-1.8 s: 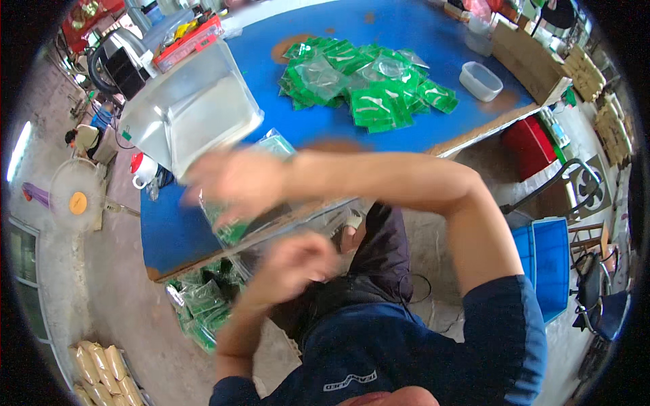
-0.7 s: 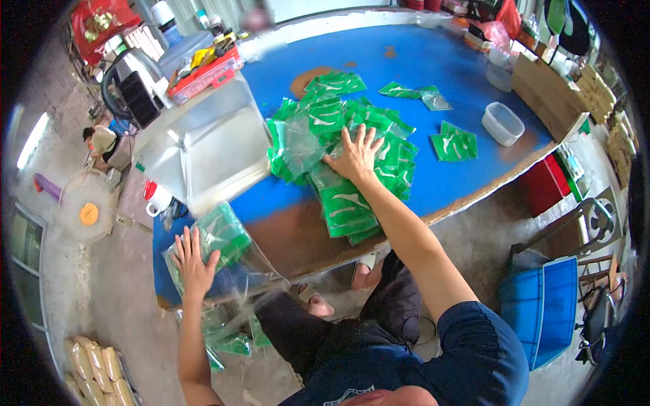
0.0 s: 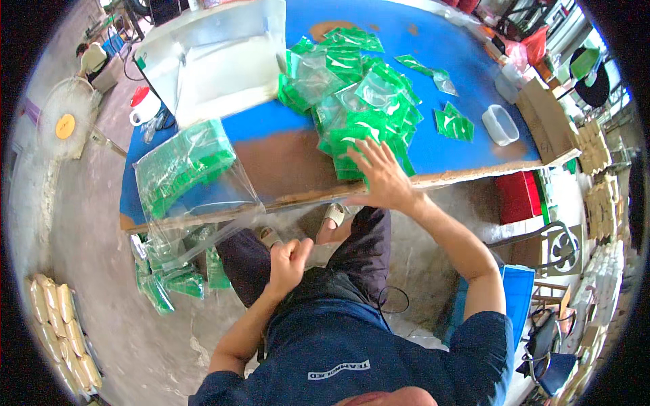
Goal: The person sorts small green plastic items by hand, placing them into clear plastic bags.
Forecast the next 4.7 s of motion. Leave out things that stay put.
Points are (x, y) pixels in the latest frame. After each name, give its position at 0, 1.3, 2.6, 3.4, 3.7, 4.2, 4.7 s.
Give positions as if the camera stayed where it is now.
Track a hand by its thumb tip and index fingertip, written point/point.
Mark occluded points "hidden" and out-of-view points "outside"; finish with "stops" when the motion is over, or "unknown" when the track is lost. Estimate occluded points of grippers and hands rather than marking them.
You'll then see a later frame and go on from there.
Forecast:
stack of green packets: hidden (290, 211) (289, 216) (292, 223) (271, 221) (276, 188) (289, 232)
small green packet: hidden (363, 131) (326, 187) hidden hidden hidden hidden
small green packet: hidden hidden hidden (338, 139) (303, 180) hidden hidden
small green packet: hidden hidden (363, 136) (363, 136) (363, 136) (363, 136) (340, 185)
left hand: (308, 244)/(295, 258) (302, 229)/(295, 217) (296, 235)/(290, 217) (299, 240)/(298, 224) (279, 237)/(278, 225) (296, 216)/(284, 201) (292, 245)/(290, 220)
right hand: (349, 183)/(350, 146) (349, 179)/(361, 152) (336, 189)/(330, 194) (324, 191)/(331, 181) (317, 207)/(311, 180) (325, 166)/(303, 187) (358, 203)/(348, 184)

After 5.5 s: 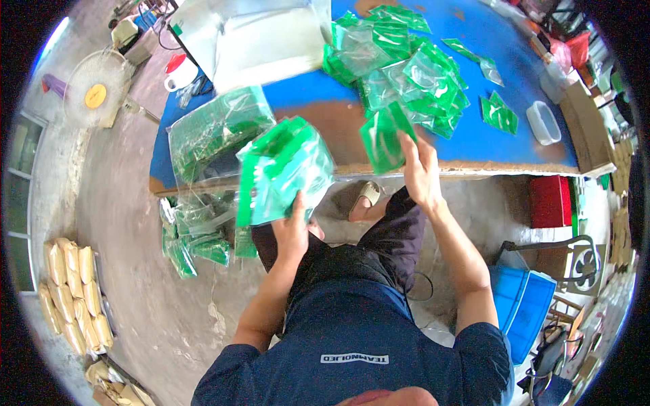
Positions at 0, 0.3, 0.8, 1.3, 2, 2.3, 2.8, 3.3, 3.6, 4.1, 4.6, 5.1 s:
stack of green packets: (284, 173) (309, 155) (338, 126) (327, 134) (321, 186) (323, 187) (310, 186) (315, 189) (317, 174) (328, 173) (320, 191) (309, 193)
small green packet: hidden hidden hidden hidden hidden hidden (372, 140) (364, 122) (323, 164) hidden hidden hidden
small green packet: hidden hidden hidden hidden hidden hidden hidden hidden hidden hidden (389, 130) (372, 153)
left hand: (302, 196)/(296, 183) (333, 182)/(321, 161) (343, 149)/(325, 113) (332, 158)/(327, 145) (321, 205)/(326, 192) (324, 204)/(327, 195) (314, 199)/(319, 189) (316, 205)/(321, 193) (330, 195)/(331, 185) (330, 194)/(329, 180) (320, 217)/(325, 196) (309, 215)/(310, 199)
right hand: (393, 144)/(392, 137) (355, 162)/(345, 152) (346, 152)/(361, 116) (354, 144)/(354, 115) (358, 99)/(378, 70) (348, 106)/(359, 79) (357, 179)/(344, 160) (388, 145)/(386, 130) (338, 203)/(333, 186) (362, 192)/(357, 171) (390, 173)/(389, 156) (362, 175)/(362, 160)

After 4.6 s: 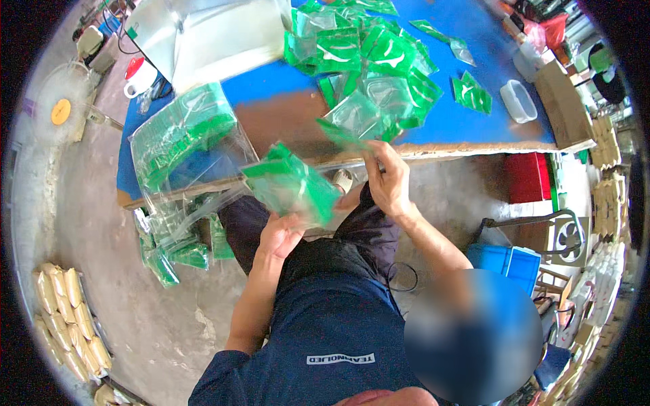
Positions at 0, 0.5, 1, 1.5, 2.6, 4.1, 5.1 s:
small green packet: (357, 117) (342, 142) hidden hidden hidden hidden hidden
left hand: (291, 213)/(296, 190) (280, 212)/(280, 194) (295, 197)/(298, 187) (282, 201)/(285, 185) (281, 200)/(285, 187) (283, 207)/(288, 192) (291, 202)/(286, 182)
right hand: (362, 161)/(359, 144) (332, 165)/(331, 150) (346, 118)/(374, 91) (345, 158)/(329, 131) (345, 151)/(370, 116) (341, 169)/(339, 135) (353, 127)/(382, 104)

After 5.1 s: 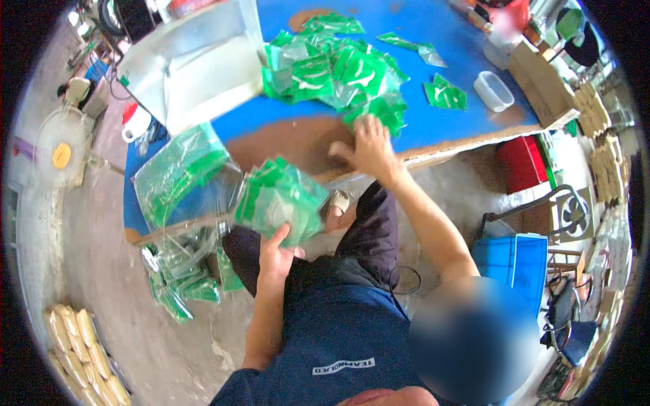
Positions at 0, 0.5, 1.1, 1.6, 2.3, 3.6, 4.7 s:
stack of green packets: (280, 201) (274, 192) (275, 196) (264, 226) (288, 202) (271, 197) (272, 172)
small green packet: (312, 77) (312, 77) (312, 77) (257, 153) hidden hidden hidden
left hand: (286, 224)/(280, 206) (267, 218)/(276, 203) (269, 227)/(286, 198) (261, 263)/(269, 230) (283, 232)/(289, 208) (276, 227)/(272, 206) (277, 203)/(273, 186)
right hand: (335, 146)/(360, 120) (322, 142)/(327, 150) (330, 142)/(327, 142) (279, 189)/(260, 149) (348, 85)/(370, 58) (306, 162)/(306, 148) (323, 121)/(294, 137)

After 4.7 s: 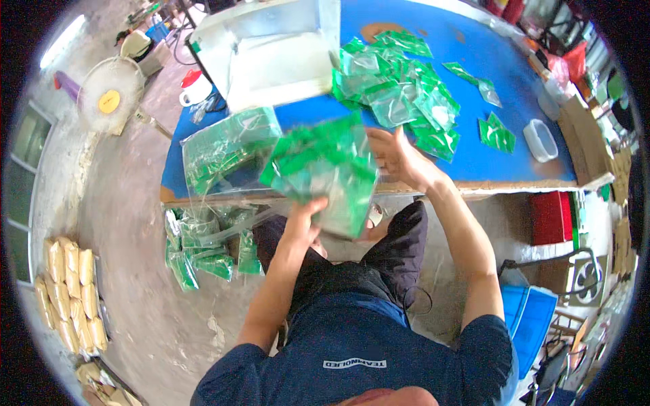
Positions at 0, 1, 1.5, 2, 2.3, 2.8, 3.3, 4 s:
large clear bag of green packets: (230, 154) (230, 154) (230, 154) (230, 154) (230, 154) (230, 154) (230, 154) (242, 149)
stack of green packets: (323, 171) (338, 136) (354, 132) (336, 159) (328, 190) (346, 202) (375, 140) (309, 217)
left hand: (321, 201)/(321, 184) (344, 164)/(321, 109) (357, 169)/(320, 110) (344, 189)/(343, 155) (325, 220)/(336, 182) (314, 196)/(318, 170) (246, 215)/(231, 183) (237, 177)/(236, 170)
right hand: (387, 135)/(353, 143) (342, 167)/(358, 117) (355, 169)/(367, 131) (356, 187)/(370, 163) (360, 184)/(308, 214) (352, 219)/(373, 180) (369, 164)/(422, 131) (323, 211)/(308, 204)

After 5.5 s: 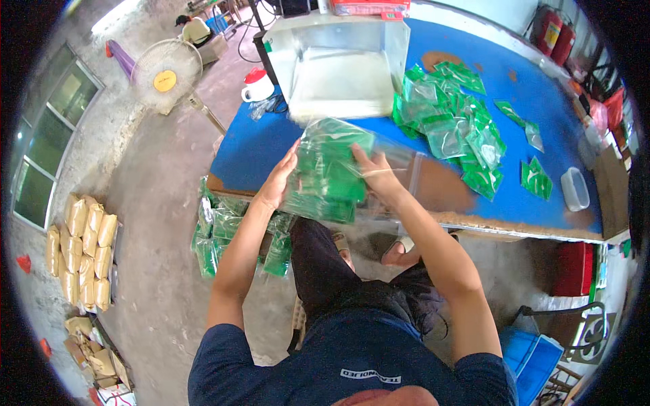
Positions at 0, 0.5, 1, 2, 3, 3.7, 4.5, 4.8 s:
large clear bag of green packets: (335, 171) (362, 174) (365, 180) (365, 180) (355, 167) (367, 169) (384, 167) (367, 171)
left hand: (292, 153)/(302, 143) (323, 150)/(330, 137) (337, 173)/(333, 131) (335, 186)/(345, 131) (324, 244)/(310, 237) (348, 154)/(326, 127) (363, 188)/(372, 167) (285, 206)/(294, 196)
right hand: (353, 151)/(377, 154) (374, 181)/(391, 154) (397, 189)/(399, 176) (384, 189)/(385, 192) (339, 225)/(326, 211) (352, 266)/(352, 262) (445, 226)/(447, 218) (423, 234)/(419, 216)

